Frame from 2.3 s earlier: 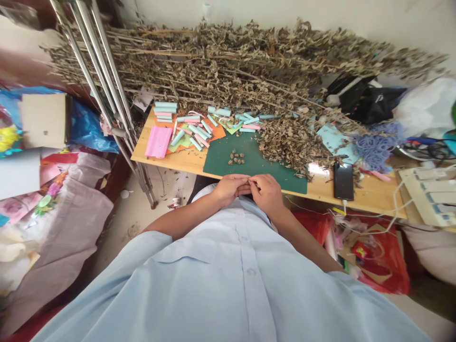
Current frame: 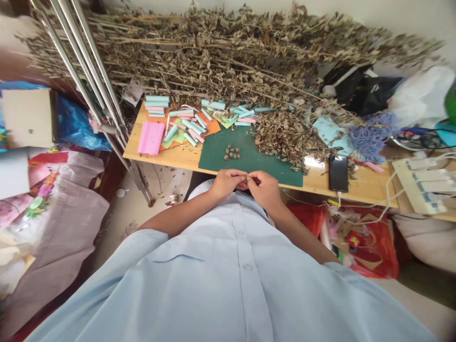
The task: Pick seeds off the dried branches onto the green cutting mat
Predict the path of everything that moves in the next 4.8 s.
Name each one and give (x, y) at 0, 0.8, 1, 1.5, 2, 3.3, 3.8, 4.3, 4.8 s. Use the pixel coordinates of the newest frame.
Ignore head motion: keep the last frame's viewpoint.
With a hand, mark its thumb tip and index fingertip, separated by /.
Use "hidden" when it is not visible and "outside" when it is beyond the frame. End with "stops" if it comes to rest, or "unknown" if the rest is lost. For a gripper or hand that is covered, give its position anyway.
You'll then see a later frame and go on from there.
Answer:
left hand: (249, 177)/(248, 176) (247, 177)/(248, 174) (248, 176)/(248, 174) (246, 174)/(246, 174) (243, 166)/(248, 173) (244, 177)/(246, 172) stops

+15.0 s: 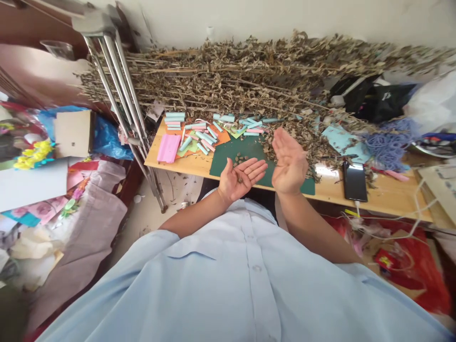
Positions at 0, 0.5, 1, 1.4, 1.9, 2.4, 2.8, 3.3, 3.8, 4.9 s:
left hand: (230, 157)/(258, 160) (210, 138)/(228, 135) (220, 153)/(223, 156) (222, 163)/(224, 164) (222, 163)/(223, 166) (220, 161)/(220, 163) (221, 160)/(219, 163) (221, 162)/(220, 161) (243, 126)/(247, 125) (244, 132)/(244, 134)
right hand: (296, 160)/(285, 129) (296, 168)/(286, 161) (296, 173)/(288, 171) (288, 174)/(283, 175) (284, 172)/(282, 172) (283, 174)/(280, 175) (283, 176)/(280, 177) (282, 176)/(280, 179) (282, 175)/(278, 176) (282, 172)/(279, 176)

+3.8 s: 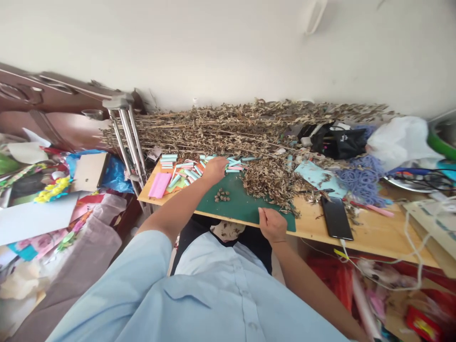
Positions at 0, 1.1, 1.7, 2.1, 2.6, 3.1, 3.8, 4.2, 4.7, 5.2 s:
light blue paper tube: hidden (223, 168) (226, 223) (229, 243) (231, 243) (236, 233) (225, 232) (223, 228) (234, 188) (232, 165)
left hand: (225, 166)/(230, 164) (224, 171)/(225, 173) (223, 229)/(228, 228) (227, 247)/(237, 240) (231, 249)/(236, 242) (231, 237)/(233, 231) (229, 240)/(229, 237) (228, 234)/(227, 235) (207, 195)/(208, 197) (206, 196)/(207, 199)
right hand: (262, 211)/(260, 212) (261, 208)/(261, 211) (253, 213)/(254, 205) (224, 251)/(222, 241) (228, 247)/(226, 241) (241, 236)/(243, 230) (229, 237)/(228, 234) (225, 234)/(225, 233) (237, 194)/(238, 191) (232, 168)/(234, 167)

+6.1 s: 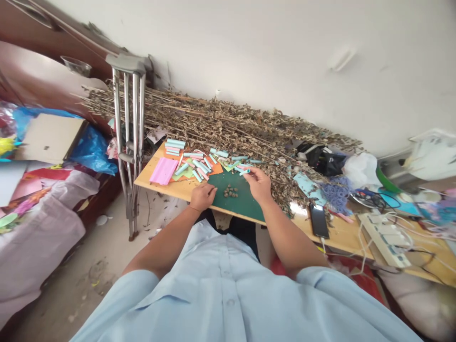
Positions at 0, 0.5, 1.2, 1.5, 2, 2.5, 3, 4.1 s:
light blue paper tube: (245, 172) (243, 207) (244, 225) (243, 225) (241, 223) (240, 225) (238, 221) (239, 219)
left hand: (215, 188)/(215, 190) (243, 213)/(243, 212) (243, 229)/(246, 225) (242, 229)/(245, 227) (242, 229)/(243, 226) (242, 232)/(241, 231) (240, 228)/(240, 225) (245, 224)/(246, 219)
right hand: (245, 174)/(244, 169) (244, 208)/(244, 202) (241, 229)/(242, 224) (240, 229)/(241, 225) (243, 227)/(241, 220) (247, 218)/(245, 224) (246, 226)/(246, 221) (245, 220)/(245, 214)

